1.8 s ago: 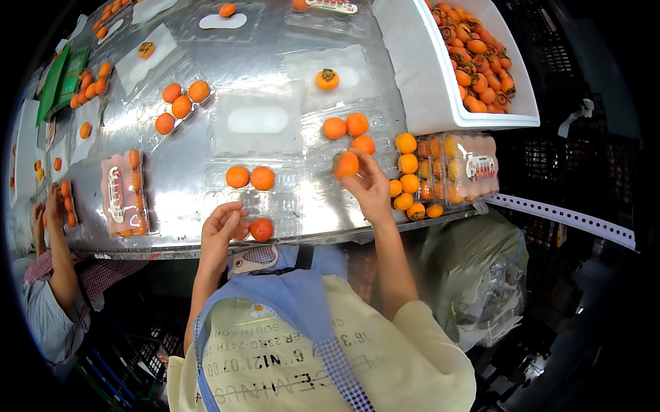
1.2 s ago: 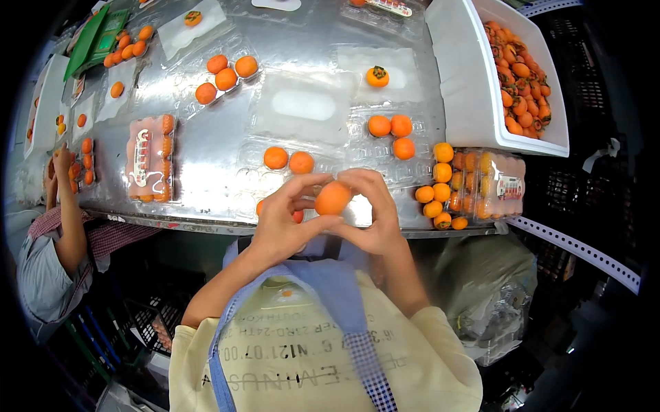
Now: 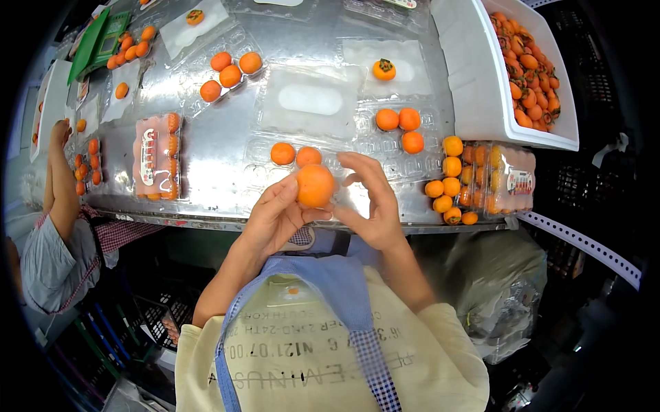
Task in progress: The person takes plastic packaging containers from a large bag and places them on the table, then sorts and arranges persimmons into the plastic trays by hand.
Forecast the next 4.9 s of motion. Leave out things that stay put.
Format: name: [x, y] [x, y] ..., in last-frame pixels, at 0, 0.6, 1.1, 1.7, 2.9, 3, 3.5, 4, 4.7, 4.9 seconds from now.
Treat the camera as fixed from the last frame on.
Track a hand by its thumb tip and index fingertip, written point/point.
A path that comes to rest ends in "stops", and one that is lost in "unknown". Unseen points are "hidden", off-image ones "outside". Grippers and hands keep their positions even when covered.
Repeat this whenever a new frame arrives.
orange persimmon: [315, 185] [316, 199] [316, 184] [338, 179] [391, 144] stops
orange persimmon: [308, 158] [308, 158] [308, 158] [308, 158] [308, 158] [308, 158] [308, 158] [306, 158] [298, 184] [295, 185]
left hand: [289, 178]/[319, 171] [294, 179]/[329, 185] [303, 178]/[315, 170] [294, 171]/[308, 161] [260, 184]/[264, 175] [261, 185]/[265, 176] [246, 186]/[249, 175] [240, 189]/[244, 179] [271, 184]/[292, 177] [269, 182]/[294, 186]
right hand: [334, 210]/[343, 160] [326, 221]/[326, 176] [320, 207]/[329, 164] [337, 195]/[340, 164] [394, 155]/[393, 134] [394, 155]/[392, 134] [348, 168]/[351, 141] [304, 172]/[304, 147] [297, 200]/[298, 163] [298, 191]/[292, 167]

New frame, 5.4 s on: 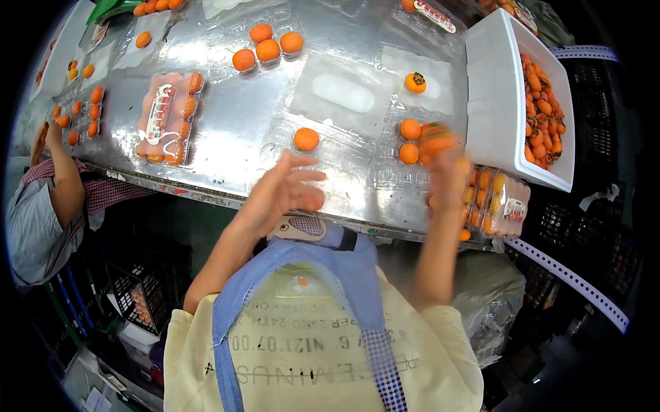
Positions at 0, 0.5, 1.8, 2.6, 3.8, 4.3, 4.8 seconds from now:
orange persimmon: [305, 139] [305, 139] [310, 162] [313, 169] [326, 170] [316, 176] [315, 175]
left hand: [291, 155]/[316, 163] [256, 157]/[267, 156] [308, 186]/[297, 147] [307, 190]/[301, 152] [313, 195]/[299, 149] [289, 167]/[318, 169] [295, 171]/[311, 162]
right hand: [432, 146]/[436, 135] [322, 148]/[325, 125] [312, 175]/[316, 150] [305, 186]/[305, 156] [321, 180]/[324, 141] [304, 197]/[312, 153] [326, 171]/[313, 152]

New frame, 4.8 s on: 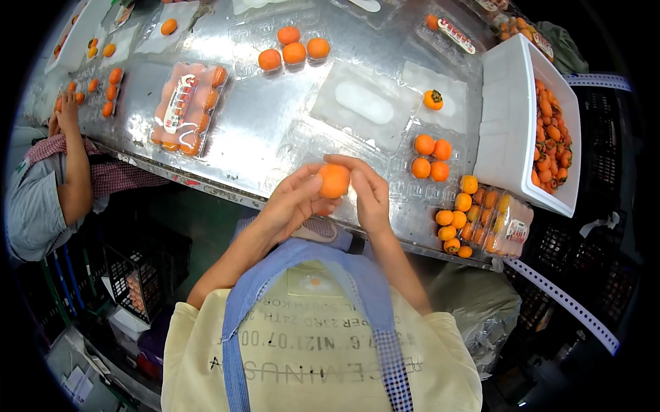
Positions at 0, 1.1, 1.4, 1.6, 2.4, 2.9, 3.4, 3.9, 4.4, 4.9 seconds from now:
orange persimmon: [332, 180] [400, 238] [416, 244] [420, 241] [426, 223] [442, 200] [435, 193] stops
reddish persimmon: [323, 203] [323, 203] [323, 203] [323, 203] [323, 203] [323, 203] [323, 203] [323, 203] [322, 204] [342, 195]
left hand: [317, 174]/[331, 168] [400, 247]/[422, 238] [423, 266]/[433, 242] [433, 272]/[435, 236] [431, 244]/[434, 219] [414, 218]/[411, 198] [373, 202]/[372, 190] [327, 194]/[325, 183] [297, 187]/[299, 178] [297, 188]/[300, 180]
right hand: [348, 178]/[335, 158] [442, 249]/[430, 233] [444, 265]/[440, 243] [443, 265]/[443, 240] [426, 248]/[445, 218] [444, 214]/[460, 197] [439, 205]/[447, 187] [439, 206]/[445, 189] [324, 218]/[334, 199] [336, 210]/[340, 188]

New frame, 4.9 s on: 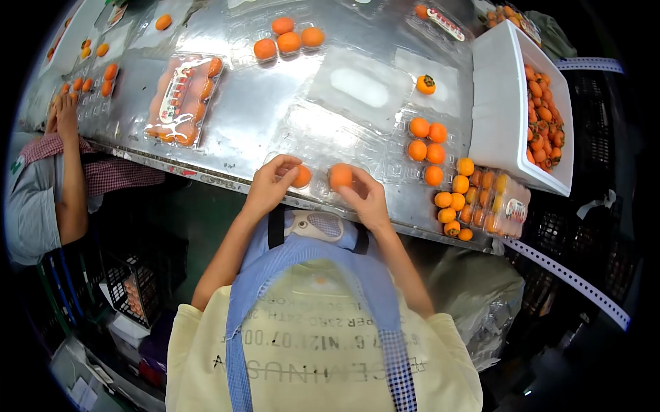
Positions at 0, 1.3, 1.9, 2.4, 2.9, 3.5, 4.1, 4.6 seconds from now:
orange persimmon: [299, 176] [299, 174] [344, 158] [350, 161] [347, 163] [363, 165] [371, 175] [355, 173]
clear plastic clamshell container: [341, 122] [341, 122] [341, 122] [341, 122] [341, 122] [353, 134] [329, 133] [333, 128]
left hand: [296, 171]/[299, 164] [278, 159]/[281, 151] [284, 161]/[286, 153] [296, 156]/[299, 147] [291, 123]/[279, 103] [324, 116]/[322, 109] [256, 142]/[276, 128] [352, 186]/[361, 151]
right hand: [337, 189]/[340, 168] [301, 187]/[297, 165] [361, 156]/[338, 143] [379, 148]/[339, 152] [370, 150]/[334, 156] [388, 161]/[363, 145] [389, 185]/[372, 154] [347, 198]/[373, 147]

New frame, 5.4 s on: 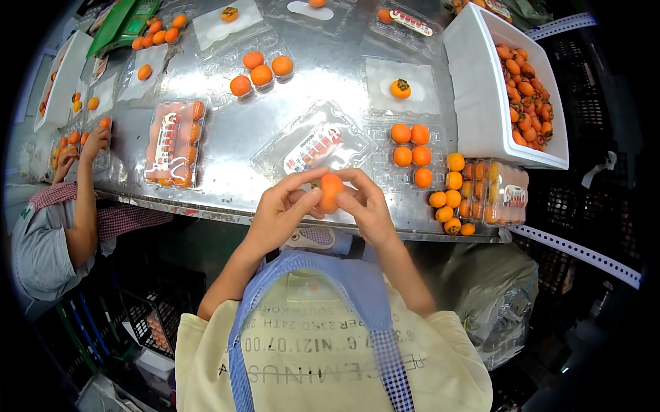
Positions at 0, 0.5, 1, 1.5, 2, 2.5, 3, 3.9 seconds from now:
orange persimmon: [329, 193] [328, 188] [333, 192] [329, 194] [379, 181] [409, 178] stops
left hand: [320, 195]/[326, 171] [326, 209]/[321, 169] [325, 211]/[324, 173] [317, 205]/[324, 171] [320, 192]/[318, 166] [306, 184]/[310, 173] [303, 185]/[307, 174] [282, 174]/[285, 162]
right hand: [339, 195]/[334, 175] [343, 192]/[337, 169] [333, 212]/[336, 173] [331, 215]/[339, 176] [374, 196]/[383, 171] [406, 188]/[412, 171] [407, 187]/[408, 172] [320, 199]/[345, 182]

